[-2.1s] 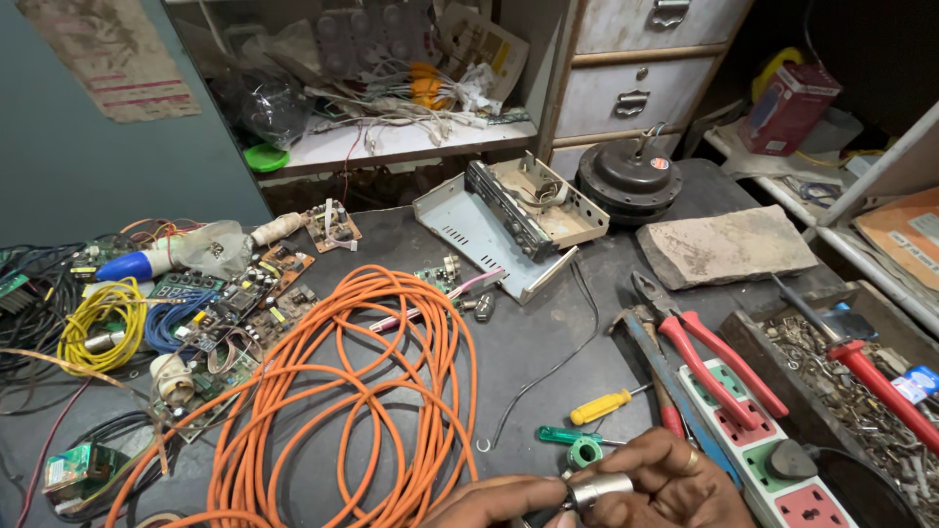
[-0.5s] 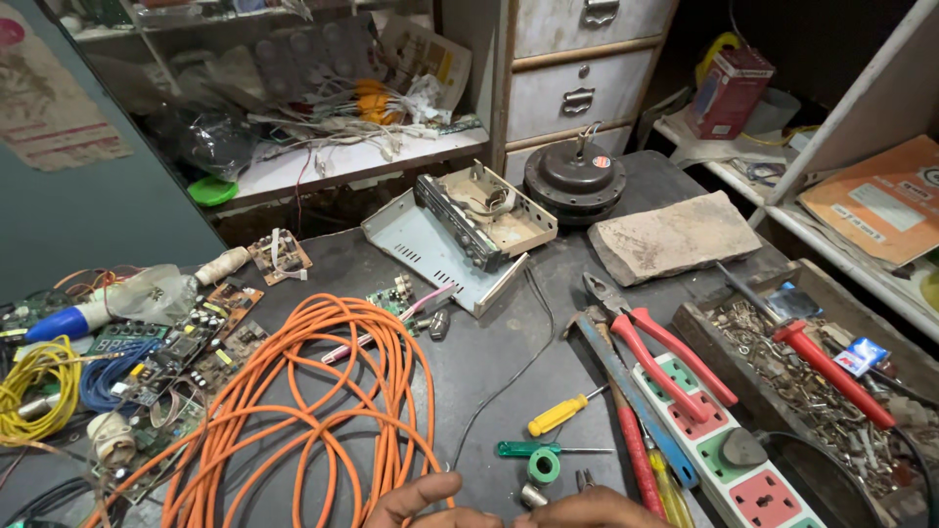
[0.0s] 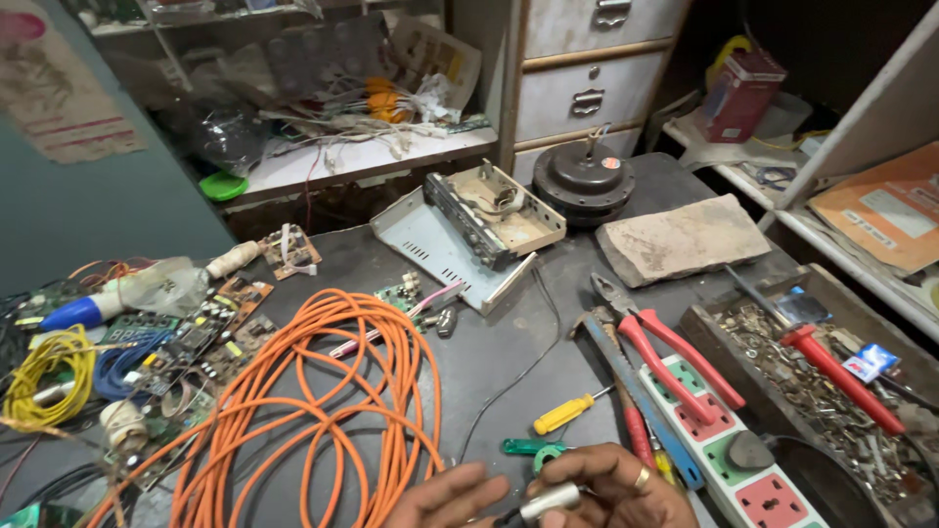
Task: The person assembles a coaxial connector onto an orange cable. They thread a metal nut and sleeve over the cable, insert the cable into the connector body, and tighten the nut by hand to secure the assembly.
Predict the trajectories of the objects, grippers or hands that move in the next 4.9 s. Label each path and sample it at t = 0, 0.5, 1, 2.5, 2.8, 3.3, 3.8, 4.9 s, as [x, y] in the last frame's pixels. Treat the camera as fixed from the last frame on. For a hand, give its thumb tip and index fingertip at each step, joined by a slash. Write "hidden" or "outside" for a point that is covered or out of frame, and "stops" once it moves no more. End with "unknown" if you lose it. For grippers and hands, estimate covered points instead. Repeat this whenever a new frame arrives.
black pinned connector plug with metal nut and ribbed boot: [509, 519] [508, 527] outside outside outside [504, 526] [505, 522] outside
left hand: [471, 495]/[477, 467] outside/[497, 495] outside/[494, 508] outside/[494, 509] outside/[488, 511] outside/[493, 510] outside/[493, 498] outside/[513, 523]
right hand: [581, 509]/[560, 473] [561, 517]/[552, 496] [557, 527]/[546, 492] outside/[529, 514] outside/[526, 508] [548, 513]/[527, 506] [539, 512]/[526, 497] [553, 494]/[545, 496]

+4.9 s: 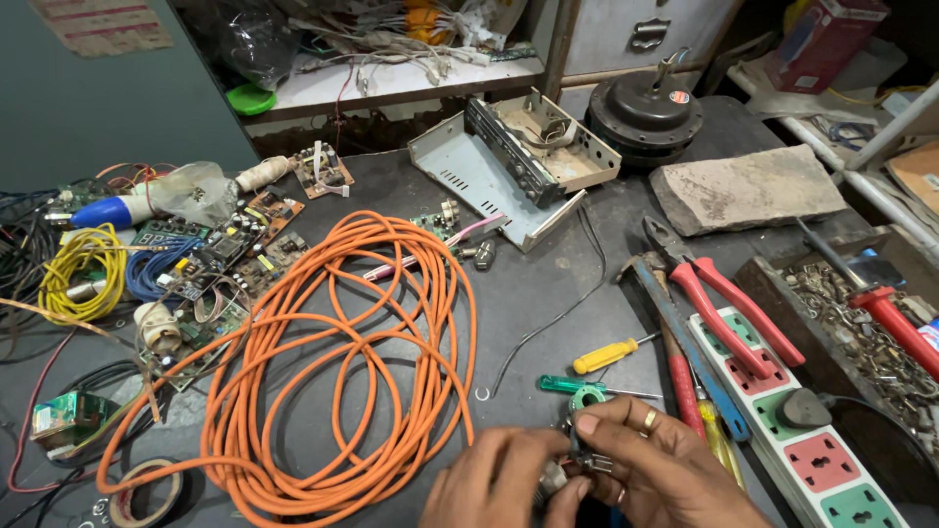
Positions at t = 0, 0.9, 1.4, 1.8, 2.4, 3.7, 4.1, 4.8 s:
black pinned connector plug with metal nut and ribbed boot: [562, 466] [550, 434] [549, 441] [551, 441] [551, 439] [550, 441] [548, 440] [561, 439]
left hand: [578, 487]/[557, 446] [542, 444]/[519, 403] [536, 449]/[533, 413] [544, 451]/[534, 420] [544, 449]/[533, 420] [549, 454]/[539, 422] [546, 453]/[533, 424] [551, 467]/[548, 431]
right hand: [598, 423]/[585, 424] [594, 434]/[578, 418] [582, 458]/[573, 420] [584, 462]/[572, 419] [580, 460]/[575, 416] [575, 480]/[564, 432] [574, 481]/[572, 434] [583, 465]/[574, 408]

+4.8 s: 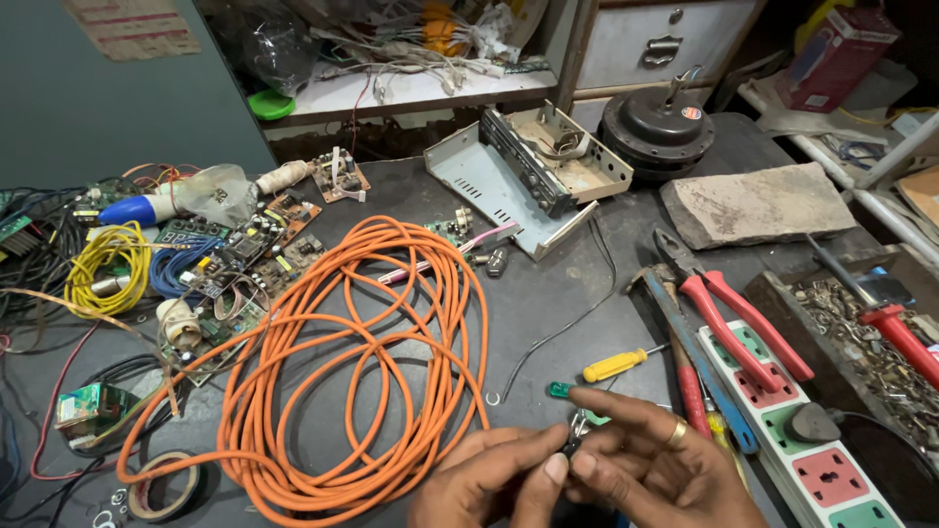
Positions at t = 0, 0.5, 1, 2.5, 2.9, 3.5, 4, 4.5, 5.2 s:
silver metal connector sleeve: hidden hidden hidden hidden hidden [605, 423] [619, 434] [626, 419] [605, 417]
black pinned connector plug with metal nut and ribbed boot: [569, 443] [549, 469] [560, 467] [543, 460] [527, 454] [523, 454] [525, 450] [522, 446] [511, 440]
left hand: [560, 469]/[557, 435] [557, 482]/[556, 439] [570, 472]/[559, 439] [560, 460]/[550, 439] [540, 459]/[531, 436] [540, 455]/[530, 437] [531, 452]/[520, 424] [528, 447]/[522, 420] [523, 432]/[514, 414]
right hand: [590, 469]/[583, 413] [603, 468]/[600, 435] [615, 462]/[622, 443] [622, 457]/[606, 409] [588, 487]/[576, 447] [628, 449]/[612, 410] [635, 465]/[623, 426] [643, 448]/[630, 403] [630, 433]/[610, 401]

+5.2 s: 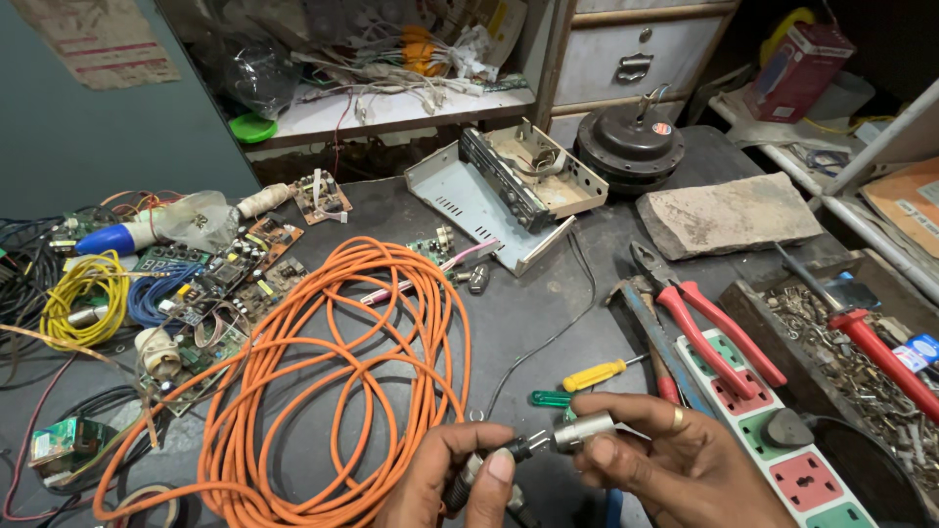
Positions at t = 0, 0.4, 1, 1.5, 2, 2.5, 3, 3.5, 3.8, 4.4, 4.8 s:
silver metal connector sleeve: [584, 431] [598, 419] [634, 411] [586, 429] [596, 382] [615, 380] [599, 382] [575, 409] [570, 417] [575, 431] [566, 439]
black pinned connector plug with metal nut and ribbed boot: [491, 459] [502, 466] [527, 478] [521, 474] [512, 468] [511, 467] [510, 467] [502, 466] [489, 459] [496, 467] [492, 466]
left hand: [502, 450]/[494, 433] [511, 461]/[507, 441] [540, 460]/[533, 451] [534, 465]/[529, 451] [525, 450]/[517, 441] [524, 455]/[519, 442] [526, 449]/[518, 442] [516, 453]/[510, 449] [501, 446]/[491, 440] [509, 452]/[508, 452] [509, 448]/[508, 448]
right hand: [607, 447]/[589, 415] [634, 403]/[590, 395] [658, 399]/[606, 371] [633, 407]/[596, 411] [644, 397]/[612, 388] [648, 387]/[616, 384] [642, 389]/[606, 381] [605, 438]/[598, 374] [604, 448]/[586, 407] [609, 451]/[591, 419] [600, 465]/[586, 433]

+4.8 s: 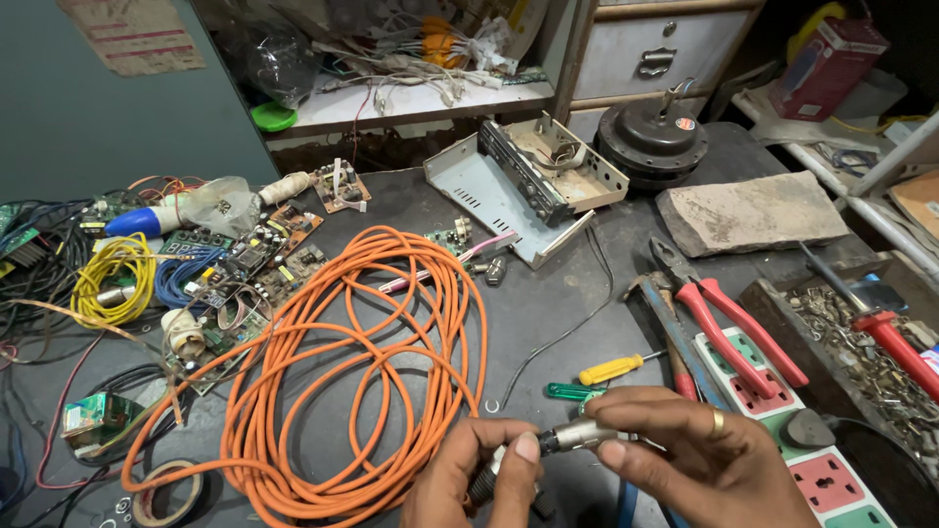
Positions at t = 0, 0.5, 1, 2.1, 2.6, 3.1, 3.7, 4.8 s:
silver metal connector sleeve: [584, 433] [645, 401] [660, 478] [616, 433] [643, 426] [627, 382] [603, 392] [595, 427]
black pinned connector plug with metal nut and ribbed boot: [511, 456] [509, 454] [528, 462] [515, 452] [495, 447] [498, 451] [491, 450] [506, 454]
left hand: [528, 439]/[526, 439] [526, 434]/[521, 432] [538, 448]/[532, 448] [541, 448]/[532, 427] [526, 436]/[514, 419] [529, 439]/[513, 418] [523, 436]/[510, 419] [541, 449]/[524, 429]
right hand: [618, 460]/[605, 427] [672, 414]/[641, 387] [590, 468]/[588, 444] [649, 418]/[595, 405] [675, 427]/[629, 401] [663, 392]/[636, 382] [627, 426]/[619, 387] [627, 452]/[612, 418]

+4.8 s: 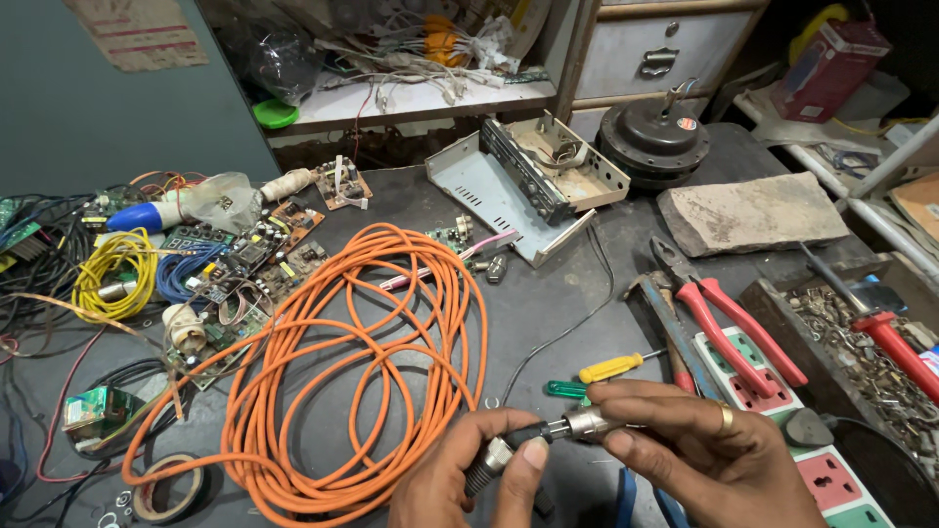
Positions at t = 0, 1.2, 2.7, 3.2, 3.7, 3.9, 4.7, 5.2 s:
silver metal connector sleeve: [594, 422] [589, 439] [538, 481] [541, 480] [587, 423] [583, 426] [586, 447] [577, 445]
black pinned connector plug with metal nut and ribbed boot: [505, 449] [517, 462] hidden hidden [510, 457] [516, 454] [531, 470] [534, 476]
left hand: [539, 444]/[523, 424] [541, 457]/[545, 445] unknown
right hand: [626, 448]/[611, 414] [617, 467]/[607, 403] [567, 492]/[568, 465] [591, 502]/[572, 459] [610, 442]/[607, 396] [606, 451]/[600, 404] [615, 464]/[602, 419] [605, 466]/[587, 416]

